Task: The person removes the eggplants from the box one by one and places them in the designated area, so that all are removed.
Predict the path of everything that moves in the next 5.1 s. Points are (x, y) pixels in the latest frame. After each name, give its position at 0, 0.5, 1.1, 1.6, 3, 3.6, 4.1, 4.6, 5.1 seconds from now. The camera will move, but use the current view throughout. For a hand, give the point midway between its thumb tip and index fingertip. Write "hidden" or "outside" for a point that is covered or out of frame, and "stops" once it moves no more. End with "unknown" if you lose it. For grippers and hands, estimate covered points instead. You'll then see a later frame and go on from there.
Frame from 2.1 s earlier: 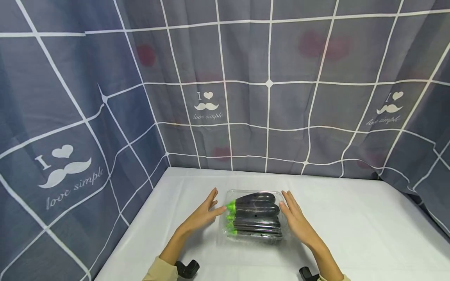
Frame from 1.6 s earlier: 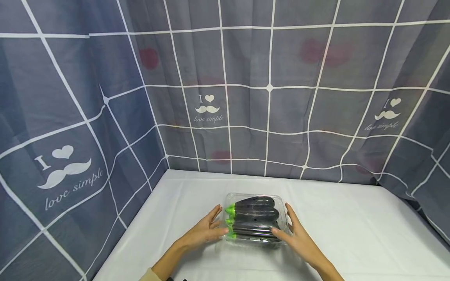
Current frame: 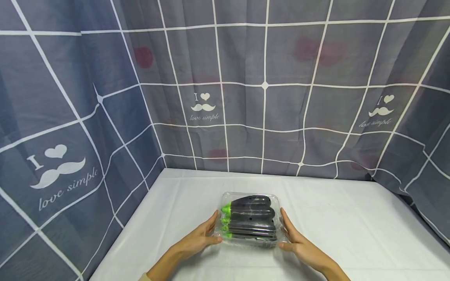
clear plastic box lid: (250, 215) (250, 214) (250, 211) (250, 202) (246, 183) stops
right hand: (279, 226) (278, 226) (283, 223) (283, 223) (279, 222) (264, 193) (246, 189) (244, 197) (248, 200)

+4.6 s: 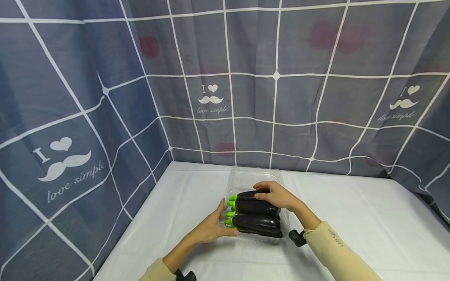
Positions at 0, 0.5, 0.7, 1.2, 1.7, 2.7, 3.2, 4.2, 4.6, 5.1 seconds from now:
dark purple eggplant with green stem: (253, 195) (254, 196) (254, 196) (257, 193) (258, 193) (262, 188) (277, 191) (309, 212) (313, 219) (311, 227)
right hand: (252, 193) (256, 197) (257, 197) (258, 193) (258, 193) (260, 192) (272, 189) (303, 204) (307, 213) (304, 220)

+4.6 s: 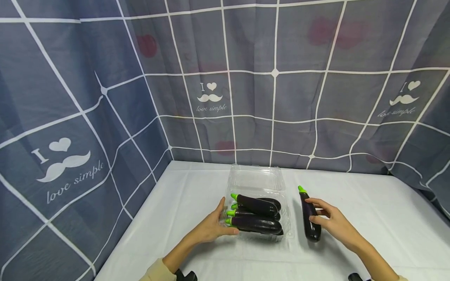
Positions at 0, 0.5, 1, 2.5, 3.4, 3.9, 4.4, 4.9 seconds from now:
dark purple eggplant with green stem: (310, 215) (310, 222) (308, 225) (299, 224) stops
right hand: (306, 209) (303, 217) (300, 219) (303, 220) (300, 204) (275, 204) (257, 203) (246, 198)

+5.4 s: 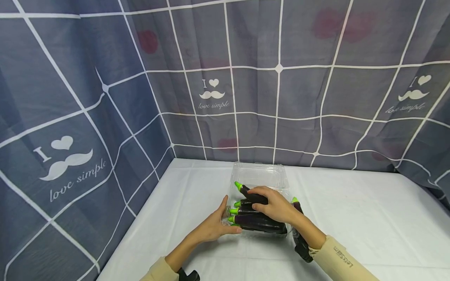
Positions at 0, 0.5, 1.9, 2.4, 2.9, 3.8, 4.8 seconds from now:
dark purple eggplant with green stem: (257, 197) (260, 197) (278, 193) (296, 200) (316, 209) (317, 223) (317, 223)
right hand: (249, 200) (252, 201) (272, 191) (289, 194) (309, 203) (312, 217) (313, 221)

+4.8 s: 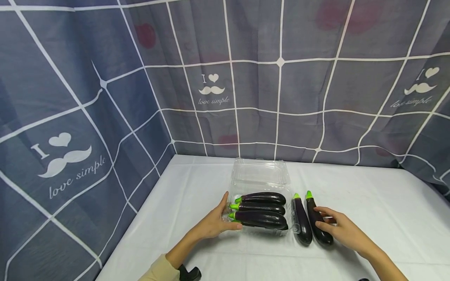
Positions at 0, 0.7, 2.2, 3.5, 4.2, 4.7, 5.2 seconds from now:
dark purple eggplant with green stem: (318, 220) (319, 221) (336, 218) stops
dark purple eggplant with green stem: (259, 217) (259, 217) (259, 217) (256, 213) (258, 210) (271, 200) (297, 202)
right hand: (315, 218) (317, 211) (265, 209) (250, 216) (252, 214) (266, 204) (290, 198)

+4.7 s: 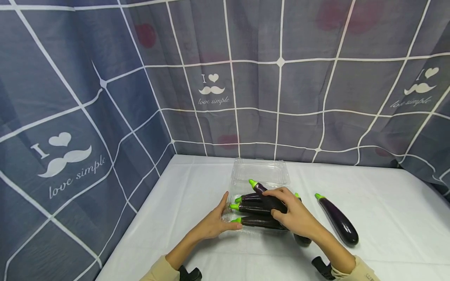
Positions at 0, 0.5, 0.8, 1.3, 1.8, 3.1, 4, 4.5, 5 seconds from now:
dark purple eggplant with green stem: (340, 220) (340, 220) (340, 220) (340, 220) (340, 220) (340, 220) (315, 216) stops
dark purple eggplant with green stem: (271, 200) (297, 202) (309, 205) (341, 209) (360, 218) (342, 223) (332, 224) stops
right hand: (266, 204) (290, 198) (302, 198) (334, 202) (353, 209) (335, 216) (325, 217) (327, 215) (330, 216)

